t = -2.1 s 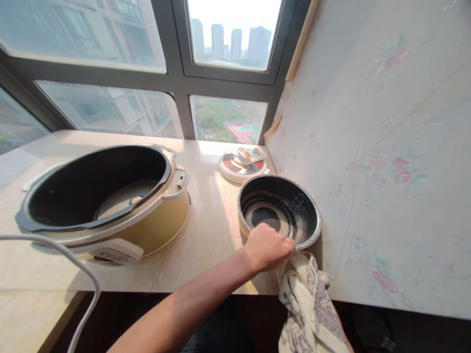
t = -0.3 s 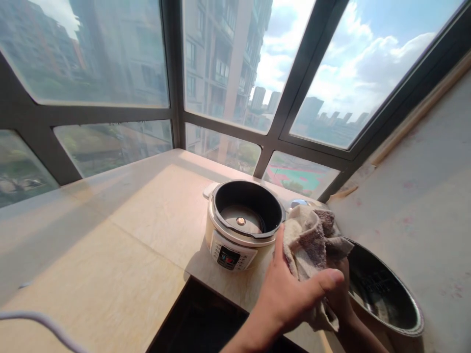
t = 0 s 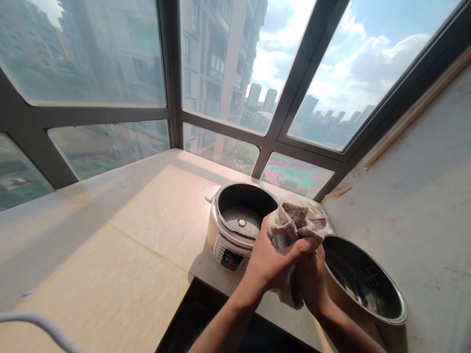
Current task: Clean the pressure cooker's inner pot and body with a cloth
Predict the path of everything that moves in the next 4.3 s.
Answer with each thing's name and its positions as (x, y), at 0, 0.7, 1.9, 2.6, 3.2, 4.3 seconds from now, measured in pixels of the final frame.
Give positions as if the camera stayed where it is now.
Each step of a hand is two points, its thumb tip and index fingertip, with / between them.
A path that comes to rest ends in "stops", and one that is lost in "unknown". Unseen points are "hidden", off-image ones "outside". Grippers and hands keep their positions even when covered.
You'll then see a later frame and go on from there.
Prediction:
beige patterned cloth: (294, 235) (247, 182) (256, 220) (253, 237) (236, 218) (261, 217)
left hand: (312, 246)/(286, 216) (251, 187)/(246, 179) (260, 224)/(264, 216) (246, 239)/(257, 238) (233, 219)/(240, 222) (256, 209)/(264, 208)
right hand: (293, 232)/(284, 226) (283, 200)/(279, 183) (260, 190)/(262, 190) (262, 193)/(263, 189) (263, 193)/(262, 189) (268, 184)/(265, 190)

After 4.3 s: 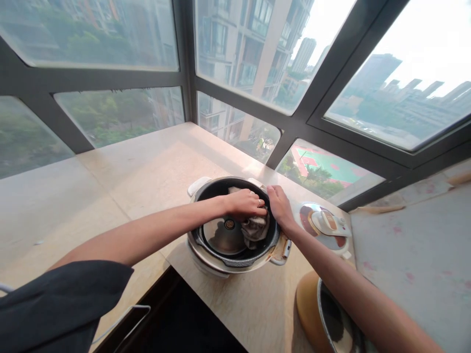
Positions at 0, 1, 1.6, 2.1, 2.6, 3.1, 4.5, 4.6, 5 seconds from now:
beige patterned cloth: (252, 225) (219, 219) (243, 243) (241, 220) (222, 235) (244, 237) (226, 230) (227, 221) (227, 180)
left hand: (248, 214)/(260, 214) (220, 222)/(224, 220) (263, 232)/(259, 230) (246, 212)/(259, 208) (214, 221)/(232, 237) (260, 228)/(262, 227) (208, 216)/(229, 225) (208, 207)/(230, 214) (211, 173)/(225, 167)

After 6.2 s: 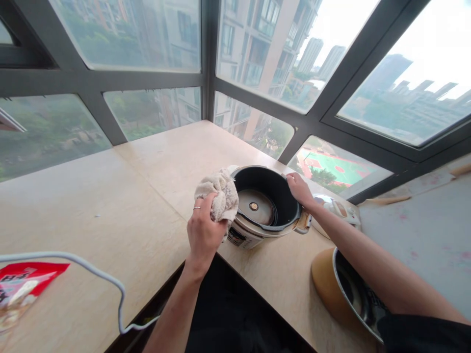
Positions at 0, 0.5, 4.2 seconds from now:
beige patterned cloth: (219, 196) (215, 231) (250, 253)
left hand: (223, 208)/(218, 193) (227, 240)/(216, 231) (243, 258)/(238, 247)

